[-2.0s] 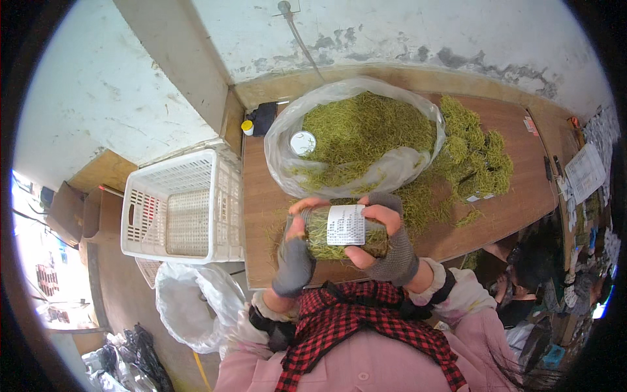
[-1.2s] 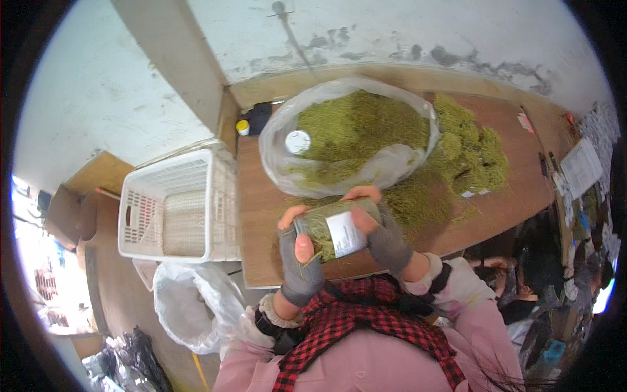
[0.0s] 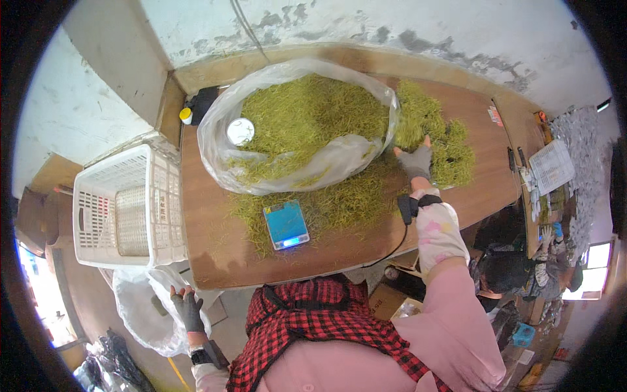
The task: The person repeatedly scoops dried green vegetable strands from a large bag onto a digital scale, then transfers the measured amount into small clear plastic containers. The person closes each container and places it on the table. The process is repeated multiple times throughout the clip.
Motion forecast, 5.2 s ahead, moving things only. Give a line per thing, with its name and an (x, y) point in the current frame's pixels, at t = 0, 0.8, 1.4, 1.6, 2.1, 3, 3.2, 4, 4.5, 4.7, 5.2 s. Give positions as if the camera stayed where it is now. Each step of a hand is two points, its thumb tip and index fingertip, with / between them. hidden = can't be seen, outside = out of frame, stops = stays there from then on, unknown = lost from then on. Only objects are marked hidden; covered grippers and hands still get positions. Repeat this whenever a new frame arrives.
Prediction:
clear labeled jar of green strands: (410, 140) (336, 195) (287, 212) stops
left hand: (187, 290)/(171, 285) (204, 272)/(184, 262) (215, 277)/(195, 267) (216, 271)/(198, 261) (227, 266)/(211, 252) (285, 233)/(269, 204) (284, 235)/(269, 205) (282, 226)/(272, 203) (255, 241)/(236, 212) (257, 243)/(239, 215) (257, 252)/(242, 226)
right hand: (397, 148)/(429, 134) (325, 209)/(349, 163) (313, 231)/(327, 186) (334, 241)/(335, 222) (319, 255)/(316, 247) (285, 218)/(285, 205) (300, 210)/(299, 201) (338, 199)/(339, 191) (314, 213)/(299, 195) (314, 206)/(306, 199) (335, 225)/(332, 216)

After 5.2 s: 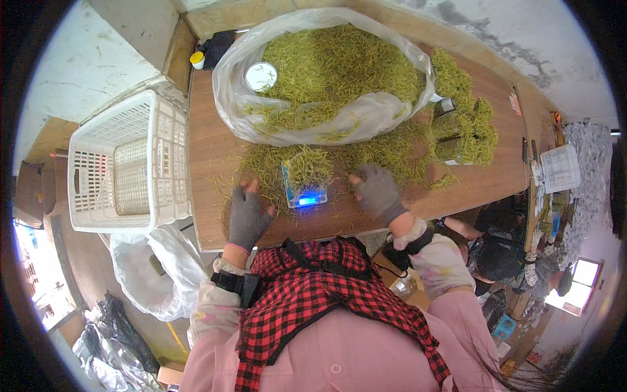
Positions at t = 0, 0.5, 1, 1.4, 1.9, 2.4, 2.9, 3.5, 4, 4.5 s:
round white jar lid: (261, 76) (261, 76) (261, 76) (261, 76) (261, 76) (261, 76) (260, 73) (246, 197) (270, 193) (285, 170)
left hand: (269, 210)/(255, 180) (283, 207)/(267, 178) (303, 189)/(302, 161) (304, 183)/(309, 165) (303, 177)/(301, 164) (278, 104)/(269, 80) (270, 89)/(254, 59) (252, 209)/(242, 173) (280, 208)/(263, 161) (301, 185)/(276, 137)
right hand: (356, 186)/(353, 176) (350, 206)/(355, 182) (318, 184)/(319, 162) (338, 178)/(341, 170) (311, 187)/(311, 153) (313, 185)/(314, 159) (359, 198)/(370, 176) (305, 199)/(328, 146) (301, 178)/(302, 155) (313, 191)/(321, 156)

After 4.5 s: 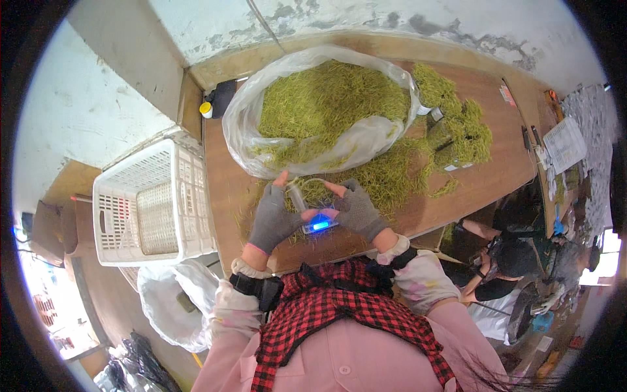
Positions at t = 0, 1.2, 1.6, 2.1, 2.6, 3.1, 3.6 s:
clear labeled jar of green strands: (315, 196) (321, 197) (326, 197) (302, 228) (262, 218) (247, 251) (282, 245)
round white jar lid: (295, 199) (318, 193) (306, 196) (259, 230) (225, 209) (222, 242) (250, 256)
left hand: (311, 211)/(283, 171) (328, 206)/(317, 171) (325, 215)/(295, 168) (242, 208)/(272, 186) (213, 216)/(237, 181) (228, 266)/(216, 216) (265, 288)/(234, 223)
right hand: (323, 215)/(327, 183) (341, 198)/(340, 192) (344, 184)/(335, 182) (302, 261)/(327, 216) (262, 242)/(279, 204) (243, 242)/(243, 227) (298, 219)/(289, 210)

